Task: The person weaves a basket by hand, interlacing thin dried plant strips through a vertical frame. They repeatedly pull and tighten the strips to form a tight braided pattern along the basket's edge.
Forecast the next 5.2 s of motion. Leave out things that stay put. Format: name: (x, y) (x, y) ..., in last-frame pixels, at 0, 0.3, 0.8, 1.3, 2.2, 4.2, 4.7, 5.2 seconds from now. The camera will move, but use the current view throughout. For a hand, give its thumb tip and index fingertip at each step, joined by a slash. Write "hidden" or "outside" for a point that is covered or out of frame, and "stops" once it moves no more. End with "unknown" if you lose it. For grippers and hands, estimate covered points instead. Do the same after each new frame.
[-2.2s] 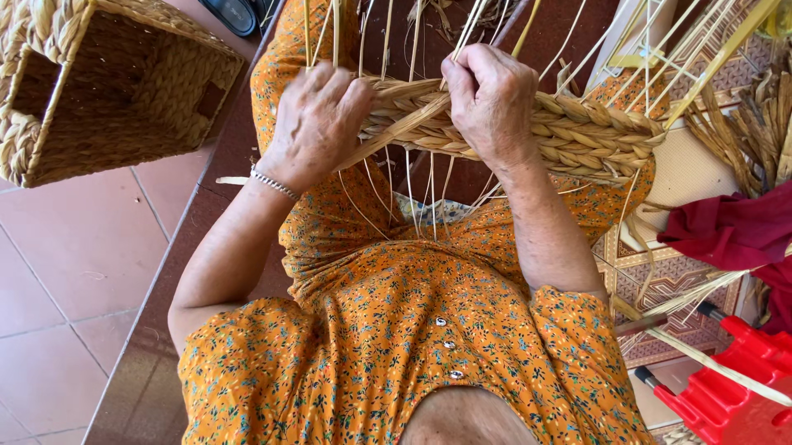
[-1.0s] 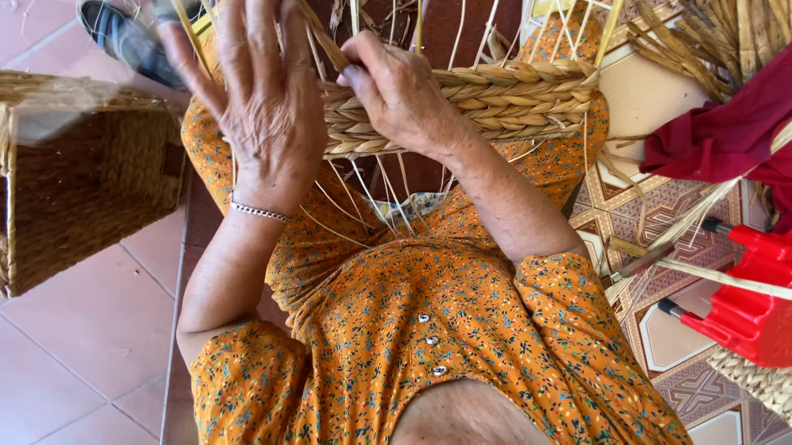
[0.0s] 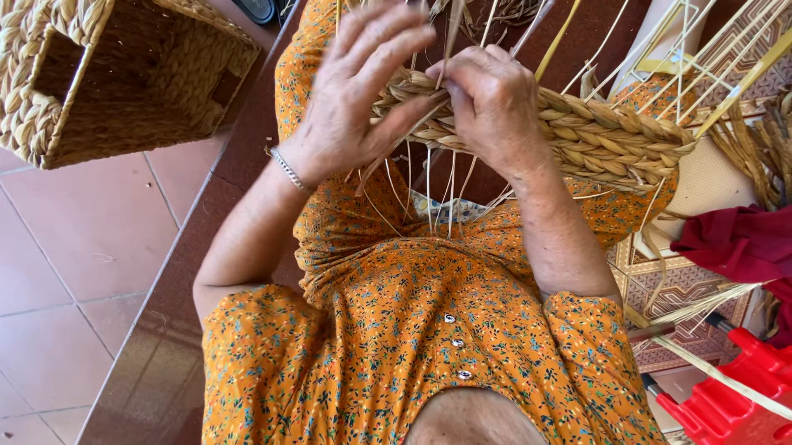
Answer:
partly woven basket on a frame: (526, 126) (526, 126) (506, 117) (508, 124) (519, 123) (510, 118) (518, 109) (508, 107)
left hand: (414, 94)/(421, 51) (382, 86)/(376, 76) (399, 127)/(405, 89) (417, 39)/(416, 6) (389, 64)/(365, 47) (348, 74)/(357, 88) (350, 67)/(353, 89) (347, 62)/(352, 67)
right hand: (444, 72)/(441, 71) (447, 54)/(455, 60) (432, 53)/(418, 51) (440, 59)/(446, 58) (442, 82)/(438, 77) (755, 138)/(755, 143) (759, 138)/(750, 146) unknown

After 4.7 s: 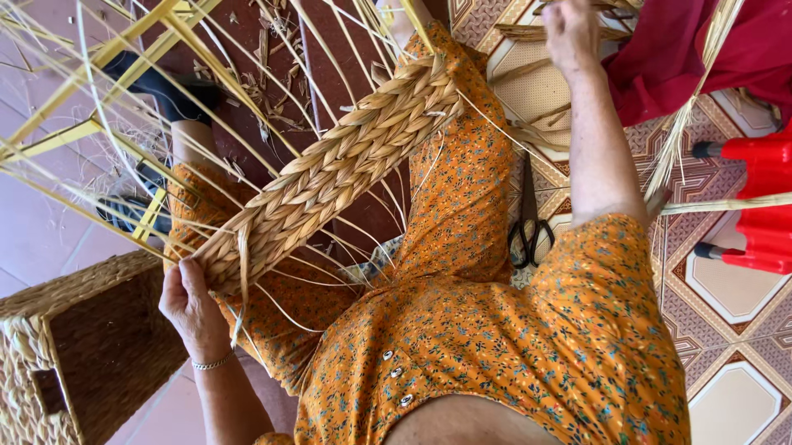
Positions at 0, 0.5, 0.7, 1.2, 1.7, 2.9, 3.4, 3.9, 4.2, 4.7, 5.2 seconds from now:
partly woven basket on a frame: (332, 171) (323, 177) (319, 172) (267, 209) (286, 200) (271, 195) (288, 188) (296, 177) (293, 183) (287, 188) (263, 206)
long dried plant strip: hidden hidden (512, 6) (179, 317) (158, 280) (98, 350) (80, 353) (102, 401) (106, 412) (125, 404) (116, 414)
pale dried plant strip: hidden hidden hidden hidden hidden (143, 384) (177, 209) (131, 274) (112, 340) (130, 360) (123, 368)
left hand: (182, 261)/(202, 268) (175, 262)/(187, 258) (166, 264)/(139, 263) (159, 337)/(172, 324) outside (211, 305)/(202, 294) (198, 236)/(183, 224) (143, 268)/(184, 251) (177, 278)/(135, 261) (194, 272)/(165, 282) (192, 311)/(159, 289)

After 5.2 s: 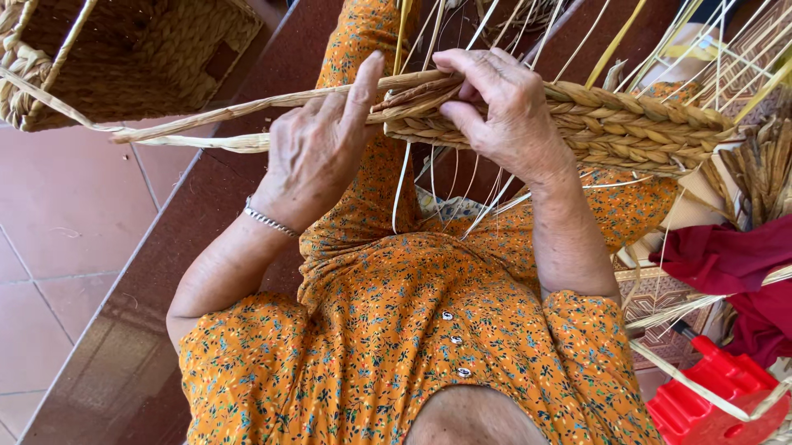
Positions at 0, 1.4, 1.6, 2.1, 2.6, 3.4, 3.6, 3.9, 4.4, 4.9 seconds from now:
partly woven basket on a frame: (557, 121) (559, 123) (557, 123) (558, 117) (550, 117) (537, 122) (537, 123) (536, 122) (528, 120) (528, 119)
long dried plant strip: (210, 143) (403, 3) (351, 10) (331, 20) (299, 83) (260, 93) (269, 102) (270, 104) (272, 129) (332, 119)
pale dried plant strip: (254, 106) (273, 94) (274, 107) (274, 117) (244, 162) (360, 58) (394, 27) (422, 10) (407, 18) (420, 13)
left hand: (353, 121)/(363, 74) (432, 12)/(428, 13) (429, 39)/(426, 26) (365, 53)/(411, 70) (375, 74)/(354, 70) (381, 102)/(379, 68) (392, 73)/(400, 45) (409, 49)/(400, 41) (369, 48)/(342, 46) (394, 38)/(409, 38)
right hand: (446, 102)/(442, 63) (460, 57)/(455, 51) (457, 56)/(453, 52) (444, 48)/(445, 44) (427, 48)/(437, 57) (405, 67)/(413, 55) (415, 64)/(423, 58) (426, 60)/(428, 58) (419, 44)/(435, 28) (382, 75)/(400, 56)

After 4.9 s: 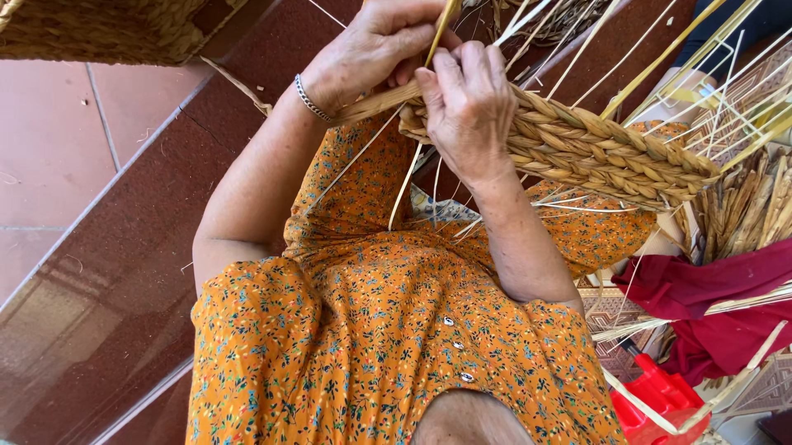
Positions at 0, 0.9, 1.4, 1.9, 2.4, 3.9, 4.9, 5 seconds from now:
long dried plant strip: (359, 110) (373, 113) (355, 117) (367, 109) (326, 118) (429, 3) (443, 11) (439, 9)
pale dried plant strip: (469, 18) (490, 14) (365, 33) (267, 28) (587, 100) (605, 115) (529, 85) (627, 185)
left hand: (436, 37)/(450, 41) outside/(371, 8) outside (368, 29)/(379, 28) (400, 131)/(404, 128) (417, 49)/(423, 38) (436, 58)/(434, 72) (437, 51)/(433, 69)
right hand: (419, 74)/(440, 57) (439, 62)/(446, 37) (432, 65)/(450, 53) (426, 74)/(435, 42) (417, 68)/(426, 60) (458, 48)/(459, 12) (520, 127)/(499, 127) (602, 175)/(575, 164)

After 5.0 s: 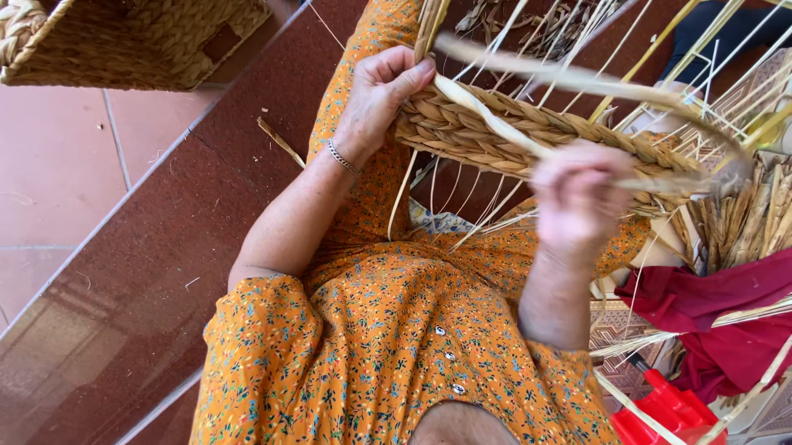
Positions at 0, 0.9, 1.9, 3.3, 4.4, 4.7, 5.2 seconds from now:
partly woven basket on a frame: (551, 146) (558, 160) (562, 157) (552, 166) (539, 150) (530, 151) (573, 160)
long dried plant strip: (431, 25) (459, 27) (447, 12) (491, 115) (502, 79) (500, 85) (547, 98)
long dried plant strip: hidden hidden hidden hidden (698, 269) (724, 234) (601, 133)
pale dried plant strip: (619, 183) (523, 158) (505, 137) (521, 218) (498, 198) (508, 212) (512, 175)
left hand: (430, 64)/(428, 81) (446, 71)/(458, 52) (448, 58)/(445, 29) (435, 75)/(427, 75) (403, 63)/(400, 59) (405, 69)/(403, 64) (426, 73)/(433, 61)
right hand: (594, 174)/(567, 165) (567, 150)/(563, 145) (492, 59)/(497, 59) unknown

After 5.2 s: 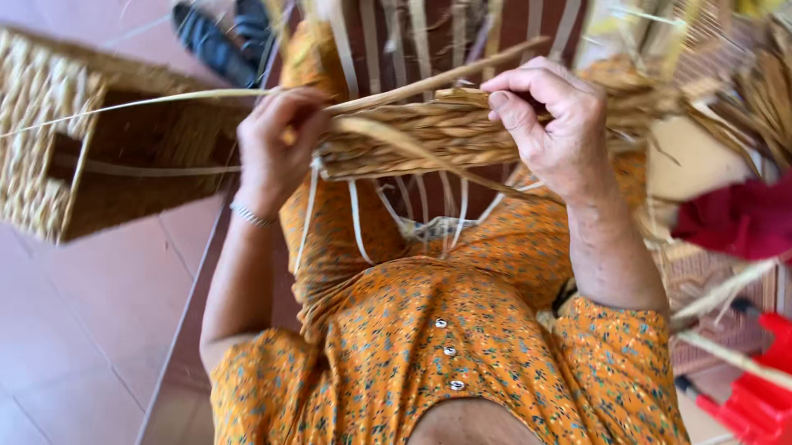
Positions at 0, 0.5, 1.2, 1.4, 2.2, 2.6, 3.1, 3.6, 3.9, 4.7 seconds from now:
partly woven basket on a frame: (489, 126) (470, 127) (479, 123) (466, 124) (463, 132) (479, 126) (475, 126) (471, 126) (479, 126) (490, 122)
long dried plant strip: (436, 83) (448, 64) (448, 81) (453, 81) (425, 76) hidden hidden hidden hidden hidden
long dried plant strip: (476, 96) (455, 103) (510, 96) (525, 93) hidden hidden hidden hidden hidden hidden
pale dried plant strip: (439, 163) (494, 187) (511, 193) (499, 141) (454, 140) (457, 142) (444, 141) (461, 164) (474, 163) (457, 140)
left hand: (320, 112)/(317, 100) (336, 138)/(331, 128) (353, 89)/(351, 78) (360, 88)/(363, 75) (366, 99)/(362, 82) (370, 79)/(356, 58) (386, 73)/(385, 72) (402, 140)/(385, 111) (388, 91)/(385, 76) (389, 83)/(393, 49)
right hand: (493, 88)/(493, 87) (350, 104)/(368, 97) (403, 137)/(412, 117) (425, 116)/(434, 108) (437, 81)/(446, 68) (420, 108)/(447, 107) (428, 137)/(432, 128) (434, 80)/(440, 74) (455, 91)/(459, 76) (438, 156)/(458, 128)

